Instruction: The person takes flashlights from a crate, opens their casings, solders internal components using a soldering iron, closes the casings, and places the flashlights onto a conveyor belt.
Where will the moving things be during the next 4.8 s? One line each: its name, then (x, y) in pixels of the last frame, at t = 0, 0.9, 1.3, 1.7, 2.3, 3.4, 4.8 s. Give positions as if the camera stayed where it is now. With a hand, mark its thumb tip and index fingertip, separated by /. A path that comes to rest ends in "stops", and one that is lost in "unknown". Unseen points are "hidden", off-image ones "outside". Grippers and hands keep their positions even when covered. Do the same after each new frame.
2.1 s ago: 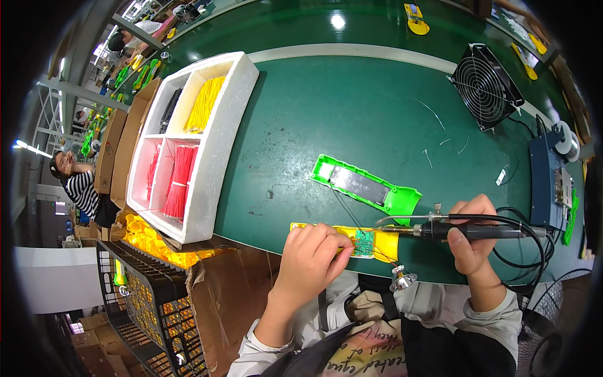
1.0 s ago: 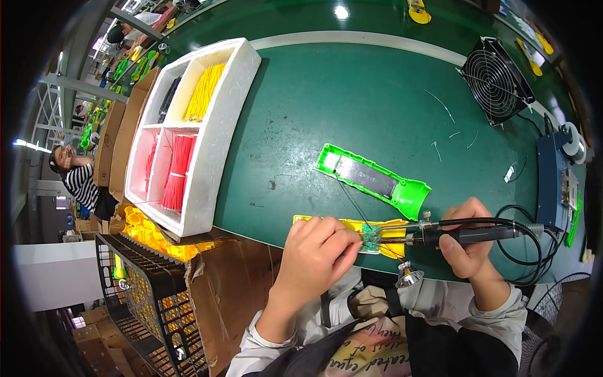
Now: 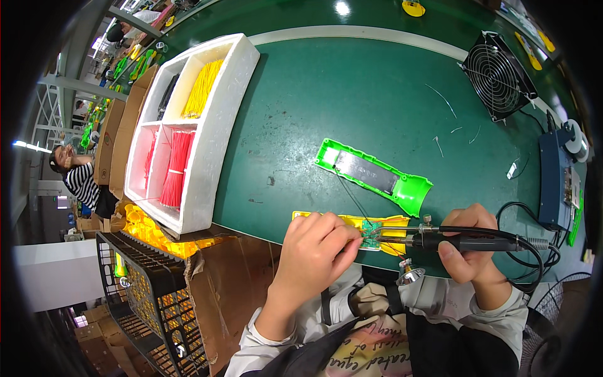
soldering iron with solder feeder: (449, 242) (476, 224) (471, 224) (459, 239) (456, 239) (446, 240) (446, 241)
left hand: (352, 239)/(351, 238) (278, 237)/(267, 226) (342, 249)/(343, 237) (356, 243)/(356, 235) (353, 238)/(353, 236) stops
right hand: (438, 246)/(454, 230) (484, 225)/(493, 208) (477, 222)/(485, 207) (457, 240)/(469, 226) (455, 240)/(466, 226) (444, 243)/(456, 228) (444, 244)/(455, 229)

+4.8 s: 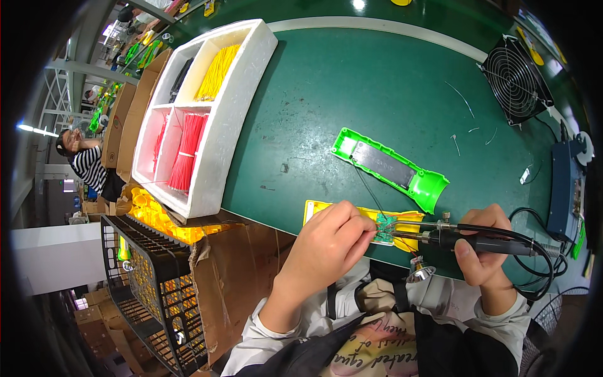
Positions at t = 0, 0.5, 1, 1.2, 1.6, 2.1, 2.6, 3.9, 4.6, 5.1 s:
soldering iron with solder feeder: (459, 240) (466, 238) (467, 238) (467, 238) (474, 236) (473, 232) (467, 241) (463, 244) stops
left hand: (367, 231)/(367, 229) (368, 231)/(366, 228) (368, 231)/(367, 228) (364, 232)/(364, 228) (316, 238)/(313, 227) (338, 236)/(334, 231) (356, 237)/(355, 232) (366, 237)/(364, 235) stops
right hand: (457, 243)/(469, 229) (467, 238)/(479, 228) (468, 237)/(481, 227) (468, 238)/(481, 228) (474, 237)/(486, 224) (473, 232)/(483, 219) (468, 240)/(477, 227) (462, 245)/(475, 233) stops

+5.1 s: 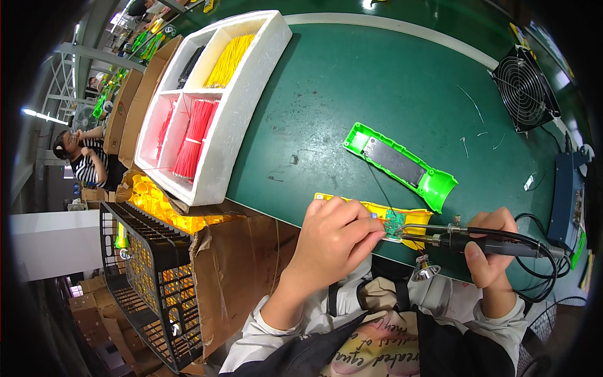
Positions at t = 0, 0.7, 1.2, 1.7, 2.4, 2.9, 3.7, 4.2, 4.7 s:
soldering iron with solder feeder: (468, 244) (482, 241) (483, 237) (492, 230) (496, 223) (482, 231) (475, 234) stops
right hand: (467, 246)/(480, 232) (480, 246)/(493, 230) (484, 240)/(495, 226) (497, 231)/(505, 216) (498, 223)/(507, 210) (486, 229)/(494, 214) (476, 234)/(486, 223) stops

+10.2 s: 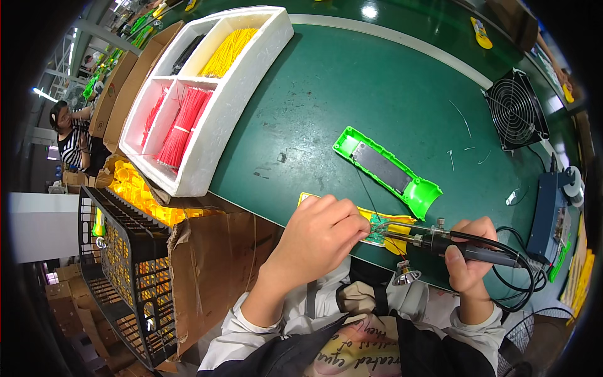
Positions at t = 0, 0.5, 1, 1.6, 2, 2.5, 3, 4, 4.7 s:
soldering iron with solder feeder: (447, 246) (464, 240) (470, 234) (468, 236) (485, 227) (481, 216) (472, 220) (473, 229) (488, 222)
left hand: (360, 233)/(361, 230) (357, 234)/(358, 230) (354, 243)/(361, 236) (356, 247)/(363, 238) (333, 249)/(335, 235) (336, 269)/(339, 262) (355, 258)/(350, 242) (363, 249)/(356, 238) (326, 255)/(307, 231)
right hand: (448, 247)/(461, 238) (468, 243)/(479, 228) (479, 233)/(485, 225) (478, 233)/(482, 226) (497, 224)/(496, 218) (493, 209)/(493, 204) (488, 216)/(491, 210) (487, 225)/(490, 223) (498, 216)/(499, 214)

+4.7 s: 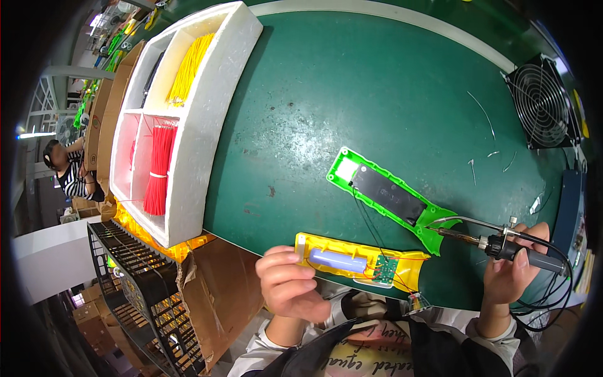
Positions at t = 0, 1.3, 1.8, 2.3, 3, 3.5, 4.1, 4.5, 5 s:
soldering iron with solder feeder: (509, 251) (514, 178) (511, 177) (527, 174) (520, 172) (520, 173) (514, 170) (520, 168) (518, 155)
green flashlight casing half with solar panel: (392, 198) (405, 204) (396, 194) (396, 188) (368, 244) (369, 240) (373, 236) (376, 234) (393, 230)
left hand: (329, 303)/(308, 278) (376, 190)/(379, 162) (322, 259)/(375, 204) (362, 193)/(377, 147) (341, 271)/(348, 227) (349, 268)/(353, 231) (346, 259)/(352, 220) (351, 258)/(351, 219) (363, 253)/(362, 217)
right hand: (520, 249)/(522, 240) (530, 181)/(523, 181) (527, 177)/(521, 183) (542, 176)/(534, 179) (534, 170)/(526, 174) (534, 171)/(526, 176) (530, 172)/(522, 173) (534, 170)/(528, 172) (534, 164)/(525, 162)

